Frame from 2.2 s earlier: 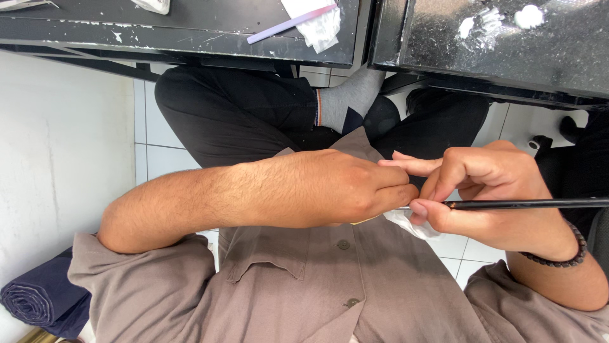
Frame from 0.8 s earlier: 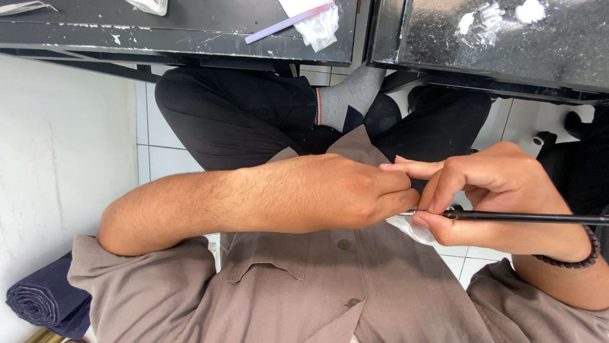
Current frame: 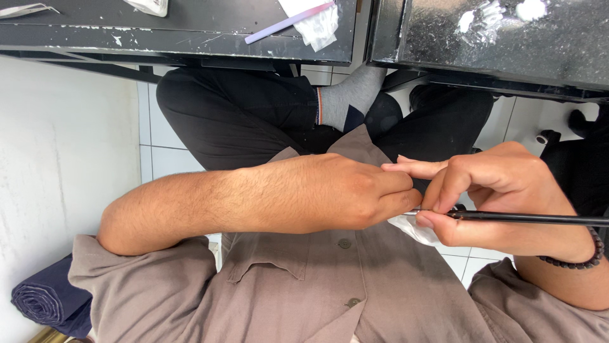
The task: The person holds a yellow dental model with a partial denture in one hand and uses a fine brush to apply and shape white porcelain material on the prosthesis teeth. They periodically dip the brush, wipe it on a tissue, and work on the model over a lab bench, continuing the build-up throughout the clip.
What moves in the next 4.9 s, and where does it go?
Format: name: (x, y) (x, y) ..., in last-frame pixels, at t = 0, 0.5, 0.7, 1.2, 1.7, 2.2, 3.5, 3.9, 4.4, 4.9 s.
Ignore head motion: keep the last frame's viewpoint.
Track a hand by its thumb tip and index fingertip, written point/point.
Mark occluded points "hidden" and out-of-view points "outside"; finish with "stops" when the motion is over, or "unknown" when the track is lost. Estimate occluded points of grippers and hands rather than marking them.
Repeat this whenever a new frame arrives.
fine black brush with white end: (523, 218) (522, 220) (521, 221) (520, 223) (518, 229) hidden (400, 162) (407, 156) (398, 157) (394, 158)
yellow dental model with denture: hidden hidden hidden hidden hidden (368, 189) (377, 180) (382, 171) (370, 171) (360, 168)
crumpled white tissue: (415, 230) (414, 231) (414, 233) (413, 234) (413, 236) (427, 187) (238, 55) (219, 113) (282, 122) (333, 135)
left hand: (373, 212)/(401, 201) (372, 214)/(400, 204) (373, 215)/(399, 205) (375, 218)/(399, 207) (370, 216)/(399, 208) (377, 193)/(400, 161) (261, 87)/(275, 73) (220, 85)/(220, 83) (275, 122)/(283, 93) (326, 140)/(327, 106)
right hand: (420, 212)/(440, 222) (420, 213)/(439, 221) (418, 215)/(438, 224) (419, 221)/(440, 228) (421, 219)/(440, 228) (531, 201)/(491, 161) (412, 179)/(362, 140) (418, 173)/(369, 131) (405, 176)/(359, 131) (391, 169)/(351, 131)

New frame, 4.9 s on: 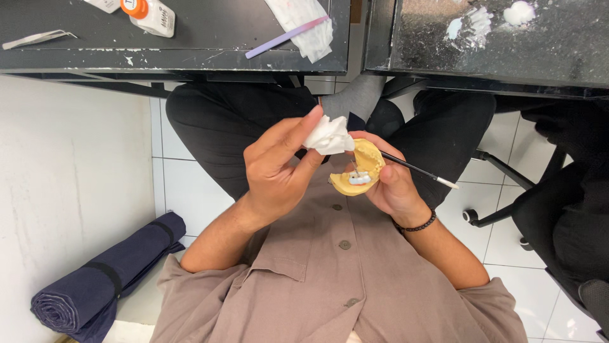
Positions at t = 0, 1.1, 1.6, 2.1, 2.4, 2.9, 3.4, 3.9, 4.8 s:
fine black brush with white end: (392, 158) (393, 156) (393, 157) (384, 156) (383, 157) (381, 154) (392, 158) (385, 142) (433, 145)
yellow dental model with denture: (360, 170) (359, 173) (354, 174) (348, 175) (346, 175) (342, 173) (337, 170) (343, 161) (321, 172)
crumpled white tissue: (329, 136) (358, 147) (368, 150) (360, 155) (359, 154) (352, 157) (344, 153) (356, 139) (330, 145)
left hand: (324, 142)/(322, 109) (338, 168)/(352, 136) (366, 204)/(364, 142) (367, 184)/(359, 141) (366, 181)/(360, 142) (360, 174)/(356, 142) (354, 166)/(349, 130) (364, 154)/(361, 116) (345, 182)/(337, 124)
right hand: (389, 169)/(351, 135) (393, 161)/(355, 137) (388, 160)/(352, 139) (378, 155)/(342, 139) (377, 154)/(341, 141) (373, 154)/(343, 141) (392, 143)/(354, 128) (377, 159)/(344, 119) (452, 130)/(394, 130)

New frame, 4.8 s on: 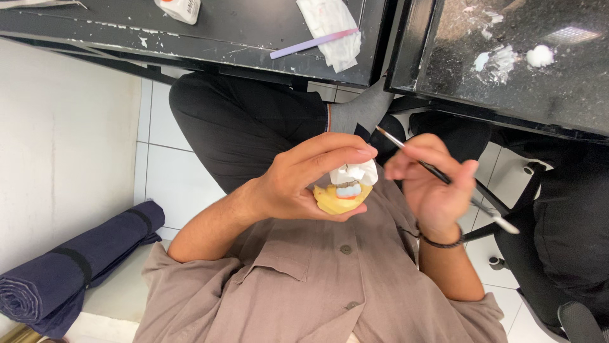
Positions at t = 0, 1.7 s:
yellow dental model with denture: (343, 197) (283, 151)
crumpled white tissue: (354, 172) (272, 121)
left hand: (362, 208)/(367, 155) (314, 154)/(274, 97)

